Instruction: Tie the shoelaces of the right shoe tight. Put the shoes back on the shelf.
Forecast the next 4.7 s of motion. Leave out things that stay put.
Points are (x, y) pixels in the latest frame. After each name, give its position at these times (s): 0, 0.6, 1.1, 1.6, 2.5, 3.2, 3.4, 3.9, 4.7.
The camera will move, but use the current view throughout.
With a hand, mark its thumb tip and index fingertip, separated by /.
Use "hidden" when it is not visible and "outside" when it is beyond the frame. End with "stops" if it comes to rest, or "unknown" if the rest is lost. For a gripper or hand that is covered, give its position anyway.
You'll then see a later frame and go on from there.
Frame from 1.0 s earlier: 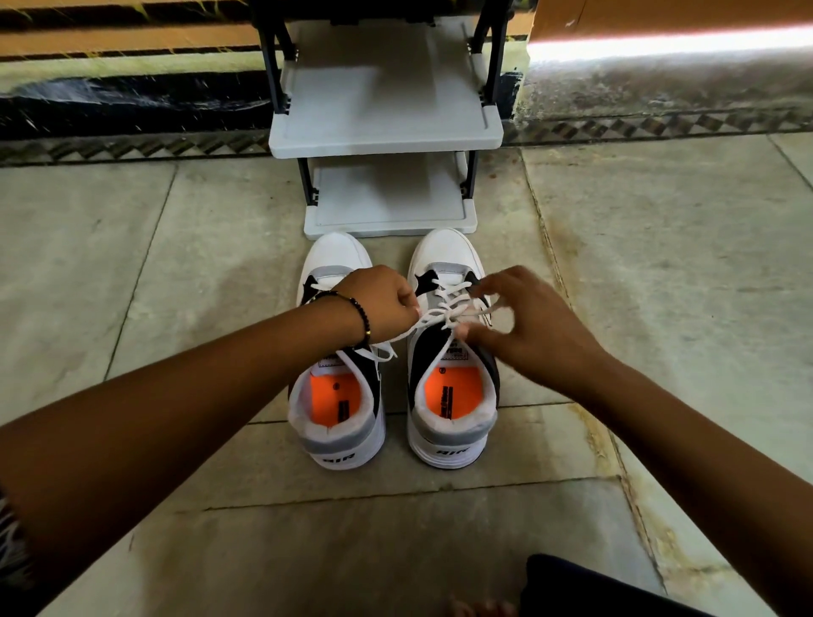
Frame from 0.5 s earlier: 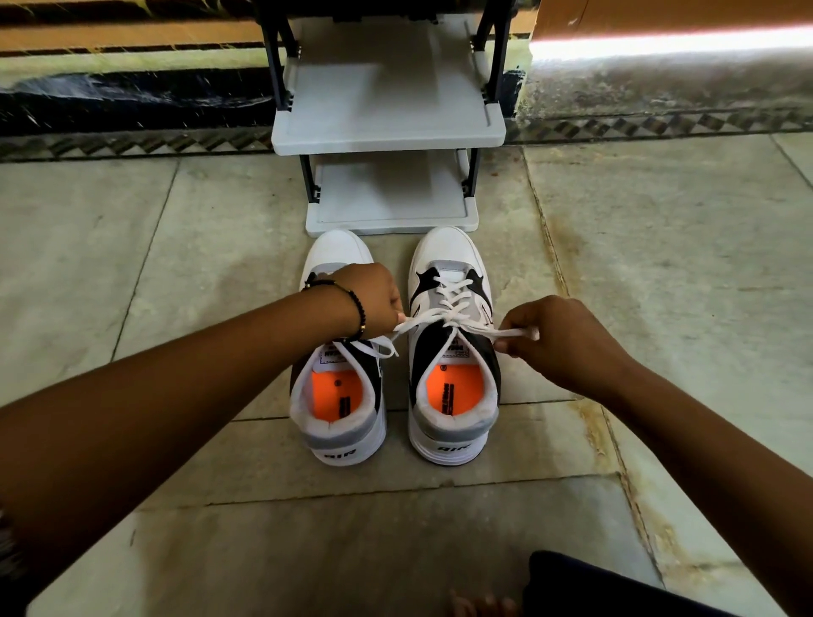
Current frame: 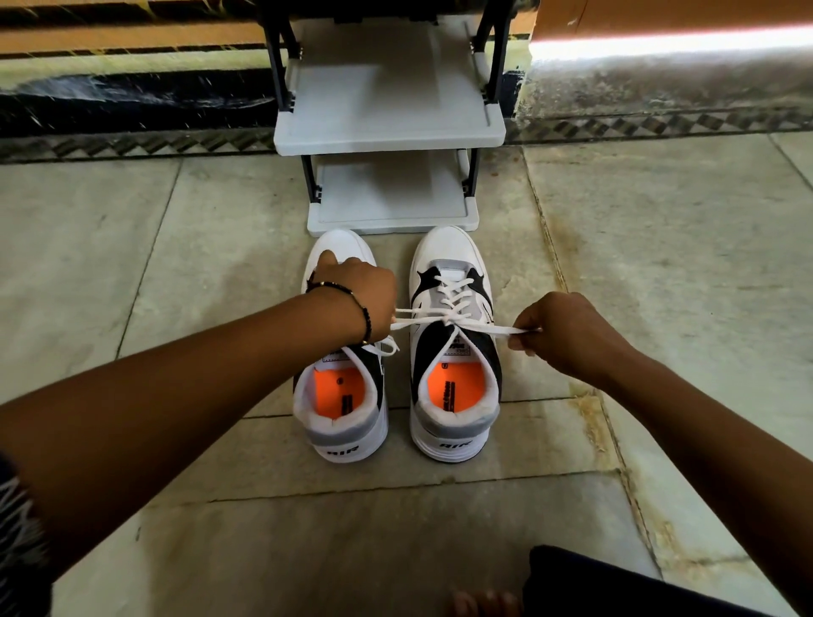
white shoelace: (453, 319) (454, 317) (453, 316) (454, 317) (454, 321) (455, 321) (459, 322) (454, 320) (455, 292)
left hand: (384, 305)/(379, 306) (437, 311)/(461, 295) (426, 301)/(428, 310) (382, 306)/(394, 310) (395, 313)/(397, 294) (418, 328)/(425, 294) (441, 315)/(467, 296) (414, 318)/(421, 292) (320, 373)/(309, 331)
right hand: (509, 340)/(509, 349) (479, 333)/(482, 337) (502, 320)/(493, 329) (541, 319)/(510, 325) (531, 333)/(516, 344) (511, 313)/(500, 305) (476, 325)/(470, 311) (482, 330)/(487, 317) (460, 344)/(481, 316)

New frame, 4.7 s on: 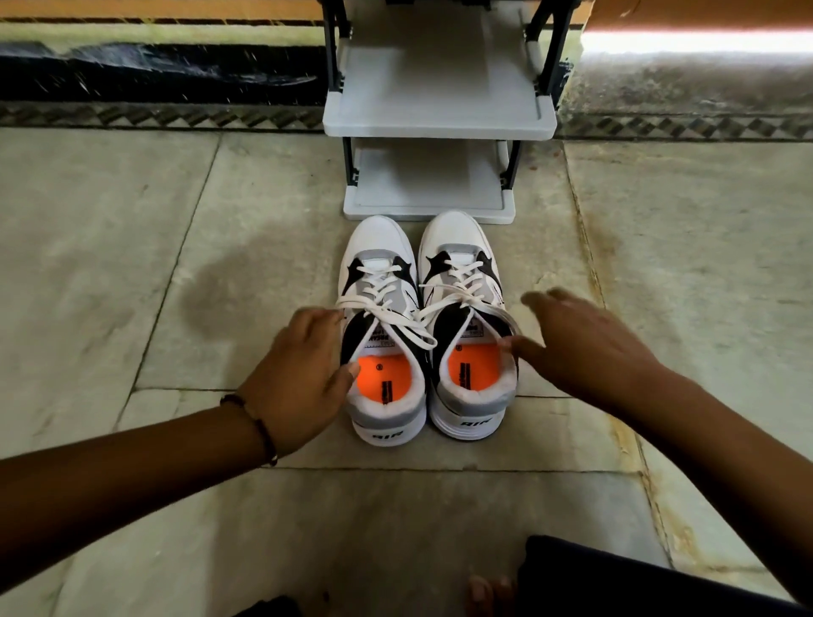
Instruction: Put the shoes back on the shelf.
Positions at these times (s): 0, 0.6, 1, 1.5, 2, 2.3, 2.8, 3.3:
white and black sneaker: (382, 328) (377, 306) (366, 284) hidden outside outside outside outside
white and black sneaker: (466, 324) (469, 311) (485, 297) hidden outside outside outside outside
left hand: (359, 354)/(349, 313) (397, 419)/(383, 433) (373, 495)/(372, 466) unknown
right hand: (497, 337)/(517, 311) (467, 411)/(460, 409) (502, 418)/(490, 414) unknown

